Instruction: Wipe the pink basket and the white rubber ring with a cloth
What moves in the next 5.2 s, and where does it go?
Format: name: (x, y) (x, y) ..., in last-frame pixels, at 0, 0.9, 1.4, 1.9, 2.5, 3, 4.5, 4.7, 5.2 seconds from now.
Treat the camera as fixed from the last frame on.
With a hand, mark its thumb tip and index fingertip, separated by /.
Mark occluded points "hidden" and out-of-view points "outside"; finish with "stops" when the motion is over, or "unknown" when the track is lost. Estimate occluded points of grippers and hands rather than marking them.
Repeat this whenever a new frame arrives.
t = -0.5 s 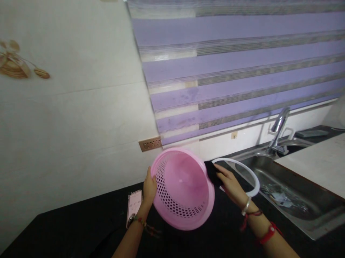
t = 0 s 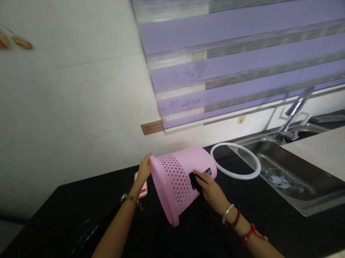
pink plastic basket: (182, 181) (182, 175) (181, 177) (181, 174) (166, 163) (169, 164) (170, 159) stops
black cloth: (195, 181) (203, 162) (186, 163) (162, 155) (204, 149) (188, 163) (179, 174) (189, 164) (187, 166)
left hand: (149, 160)/(151, 154) (164, 166)/(153, 154) (160, 166)/(153, 157) (177, 193)/(176, 182) (169, 191)/(176, 185) (172, 181)/(168, 163) (167, 178)/(166, 160) (167, 177)/(166, 159) (165, 176)/(166, 159)
right hand: (206, 186)/(192, 178) (206, 175)/(195, 162) (192, 165)/(182, 155) (167, 158)/(154, 158) (205, 146)/(201, 139) (191, 175)/(179, 169) (181, 174)/(176, 168) (186, 171)/(181, 165) (185, 170)/(180, 165)

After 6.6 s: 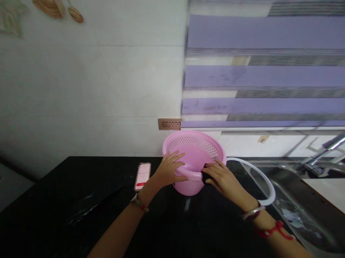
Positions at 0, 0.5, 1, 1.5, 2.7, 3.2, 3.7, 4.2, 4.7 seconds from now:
black cloth: (206, 176) (206, 176) (196, 177) (209, 177) (212, 176) (207, 178) (206, 178) (198, 178) (200, 182)
left hand: (186, 179)/(185, 165) (185, 179)/(183, 168) (181, 174)/(176, 166) (196, 184)/(190, 174) (188, 171)/(182, 173) (187, 166)/(187, 171) (183, 164)/(185, 171) (180, 164)/(179, 172) (186, 164)/(190, 167)
right hand: (201, 178)/(197, 171) (204, 177)/(200, 170) (198, 178)/(196, 172) (206, 177)/(203, 171) (209, 178)/(208, 168) (203, 179)/(202, 173) (205, 178)/(203, 172) (201, 180)/(196, 169) (202, 182)/(198, 173)

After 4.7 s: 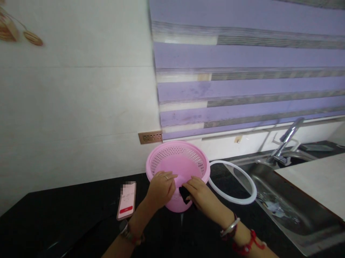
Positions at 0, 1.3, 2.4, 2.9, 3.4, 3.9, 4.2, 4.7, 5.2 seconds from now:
pink plastic basket: (178, 173) (178, 174) (177, 175) (180, 186) (179, 189) (173, 187) stops
white rubber ring: (231, 182) (231, 182) (231, 182) (233, 184) (247, 152) (177, 185) (177, 182) (176, 180) (176, 174)
black cloth: (185, 194) (211, 167) (219, 193) (223, 197) (277, 183) (187, 221) (179, 217) (194, 210) (210, 201)
left hand: (169, 178)/(173, 180) (190, 184)/(187, 179) (188, 195)/(186, 187) (185, 216)/(184, 209) (174, 180)/(175, 171) (156, 213)/(161, 198) (162, 211)/(161, 203) (167, 207)/(165, 203) (173, 207)/(172, 202)
right hand: (187, 195)/(181, 186) (211, 168)/(207, 161) (226, 194)/(221, 187) (227, 199)/(223, 197) (265, 181)/(259, 168) (199, 219)/(187, 209) (194, 214)/(182, 205) (199, 209)/(186, 202) (211, 197)/(201, 192)

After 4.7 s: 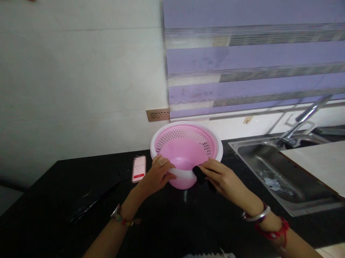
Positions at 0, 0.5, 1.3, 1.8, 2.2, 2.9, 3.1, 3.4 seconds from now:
white rubber ring: (187, 150) (186, 144) (181, 139) (180, 146) (182, 131) (182, 157) stops
black cloth: (201, 176) (216, 170) (197, 165) (189, 170) (218, 149) (217, 150) (218, 151) (218, 153)
left hand: (176, 173)/(174, 170) (182, 173)/(180, 170) (183, 168)/(180, 165) (162, 165)/(165, 161) (177, 123)/(180, 118) (145, 141)/(147, 135) (147, 145)/(149, 137) (146, 147)/(147, 138)
right hand: (205, 175)/(194, 169) (217, 166)/(208, 162) (198, 167)/(192, 162) (195, 170)/(189, 163) (218, 144)/(208, 140) (219, 144)/(215, 146) (223, 146)/(217, 139) (223, 149)/(217, 144)

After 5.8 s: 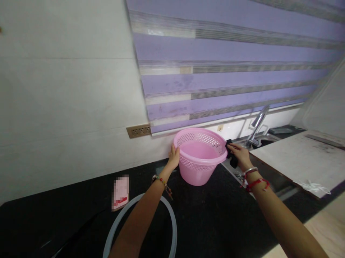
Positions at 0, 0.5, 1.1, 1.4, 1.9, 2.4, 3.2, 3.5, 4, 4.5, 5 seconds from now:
white rubber ring: (140, 238) (141, 245) (161, 221) (159, 215) (162, 231) (163, 232) stops
black cloth: (231, 153) (223, 169) (175, 191) (167, 181) (158, 188) (154, 189) (150, 194) (157, 191) (158, 192) (157, 194) (160, 190)
left hand: (177, 147)/(173, 143) (136, 199)/(130, 186) (143, 216)/(141, 202) (147, 198)/(146, 187) (143, 200)/(141, 191) (143, 201)/(142, 192) (144, 201)/(143, 191) (142, 202)/(144, 192) stops
right hand: (226, 146)/(228, 144) (214, 169)/(213, 164) (178, 193)/(172, 188) (170, 184)/(165, 181) (159, 189)/(156, 190) (154, 188)/(153, 190) (153, 196)/(148, 192) (160, 195)/(156, 192) (161, 193)/(157, 190) (162, 192)/(155, 189) (163, 192)/(158, 189)

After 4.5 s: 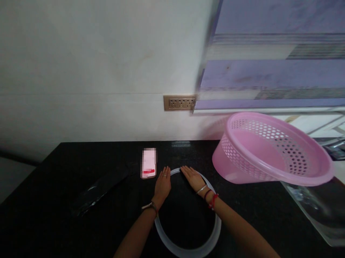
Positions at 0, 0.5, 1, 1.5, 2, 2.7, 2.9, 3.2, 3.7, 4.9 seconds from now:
black cloth: (183, 174) (186, 172) (187, 171) (185, 169) (193, 172) (196, 172) (192, 170) (195, 173) (199, 174) (206, 184)
right hand: (189, 175)/(181, 169) (190, 175)/(184, 170) (190, 176)/(185, 169) (190, 177)/(186, 168) (194, 179)/(189, 169) (200, 183)/(193, 170) (199, 184)/(193, 169) (199, 186)/(195, 172) (204, 188)/(199, 174) (208, 190)/(204, 178)

